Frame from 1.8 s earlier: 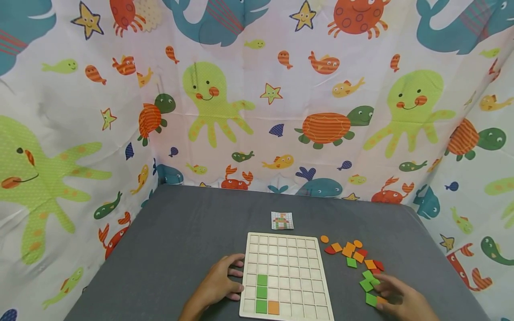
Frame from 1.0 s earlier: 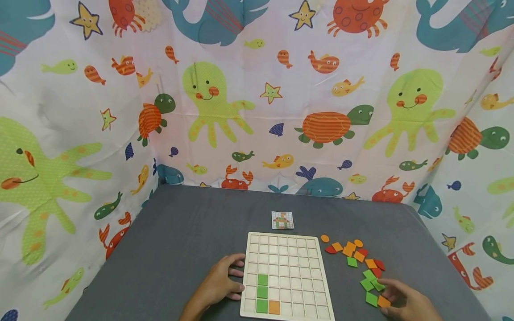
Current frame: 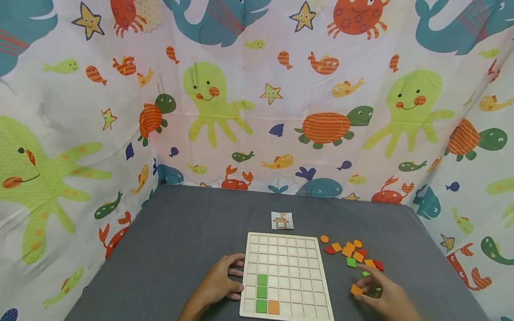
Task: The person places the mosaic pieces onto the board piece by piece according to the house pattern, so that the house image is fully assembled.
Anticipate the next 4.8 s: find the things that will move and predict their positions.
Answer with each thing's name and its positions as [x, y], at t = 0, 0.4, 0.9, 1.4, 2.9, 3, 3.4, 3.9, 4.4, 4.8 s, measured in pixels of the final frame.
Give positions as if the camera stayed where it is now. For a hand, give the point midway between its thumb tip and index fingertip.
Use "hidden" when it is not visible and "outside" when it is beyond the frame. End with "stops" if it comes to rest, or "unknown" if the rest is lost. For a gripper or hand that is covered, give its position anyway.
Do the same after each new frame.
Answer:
orange square tile: [357, 290] [332, 287] [312, 288] [298, 295] [285, 308] stops
right hand: [355, 279] [331, 277] [310, 277] [295, 283] [282, 298] [282, 299] [286, 288] [307, 263] [331, 254] [349, 254]

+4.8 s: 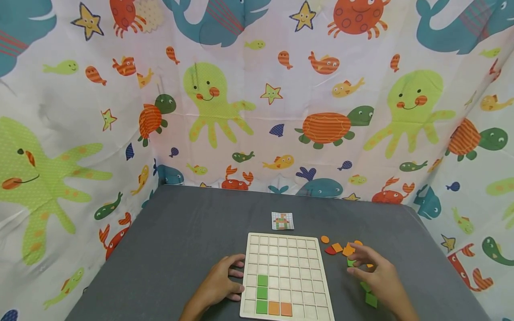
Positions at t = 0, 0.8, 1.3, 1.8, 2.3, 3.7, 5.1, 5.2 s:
green square tile: [378, 285] [378, 285] [378, 285] [378, 284] [378, 281] [314, 277] [295, 283] [296, 284]
right hand: [349, 254] [372, 266] [374, 275] [377, 278] [380, 275] [315, 268] [296, 274] [297, 273]

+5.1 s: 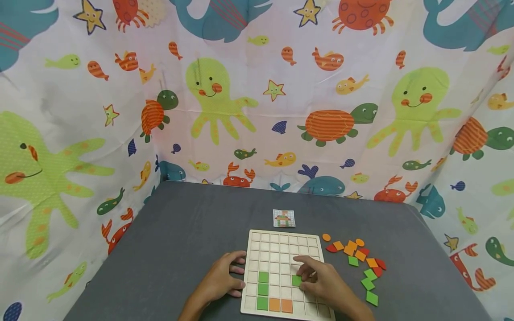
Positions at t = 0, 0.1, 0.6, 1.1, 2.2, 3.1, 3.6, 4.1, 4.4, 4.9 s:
green square tile: [368, 284] [368, 284] [368, 284] [368, 284] [368, 284] [365, 283] [364, 282] [352, 279] [341, 279] [326, 281]
right hand: [297, 272] [298, 271] [312, 266] [334, 263] [363, 281] [368, 281] [365, 278] [354, 272] [343, 272] [328, 273]

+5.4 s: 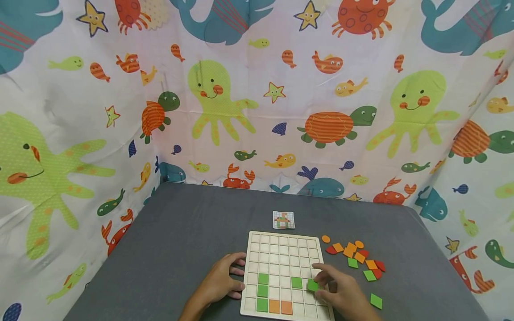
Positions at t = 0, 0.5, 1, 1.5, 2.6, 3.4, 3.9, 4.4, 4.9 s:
green square tile: [312, 286] [303, 292] [300, 294] stops
right hand: [314, 278] [305, 284] [300, 286] [300, 287] [322, 281] [355, 282] [369, 285] [375, 294] [377, 294]

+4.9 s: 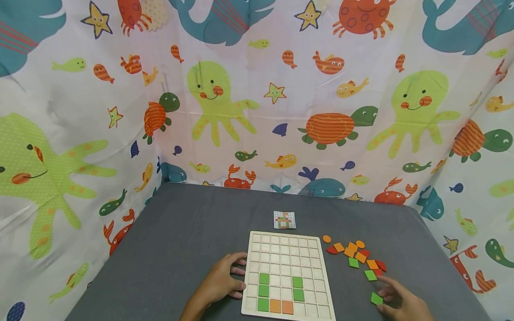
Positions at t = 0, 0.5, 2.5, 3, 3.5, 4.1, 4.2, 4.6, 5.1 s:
green square tile: [377, 299] [367, 296] [303, 307] stops
right hand: [378, 294] [368, 287] [303, 297] [301, 298] [302, 294] [315, 275] [320, 272] [343, 260] [351, 251]

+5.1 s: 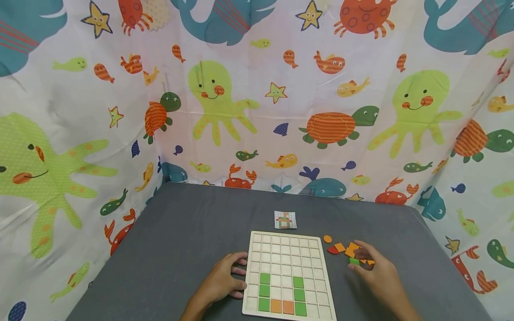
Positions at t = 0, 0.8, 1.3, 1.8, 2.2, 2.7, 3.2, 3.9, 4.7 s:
orange square tile: [350, 252] [350, 252] [350, 254] [349, 255] [348, 254] [328, 252] [307, 255] [278, 263] [269, 266]
right hand: [352, 251] [350, 250] [348, 248] [350, 249] [350, 246] [332, 243] [311, 244] [279, 252] [271, 255]

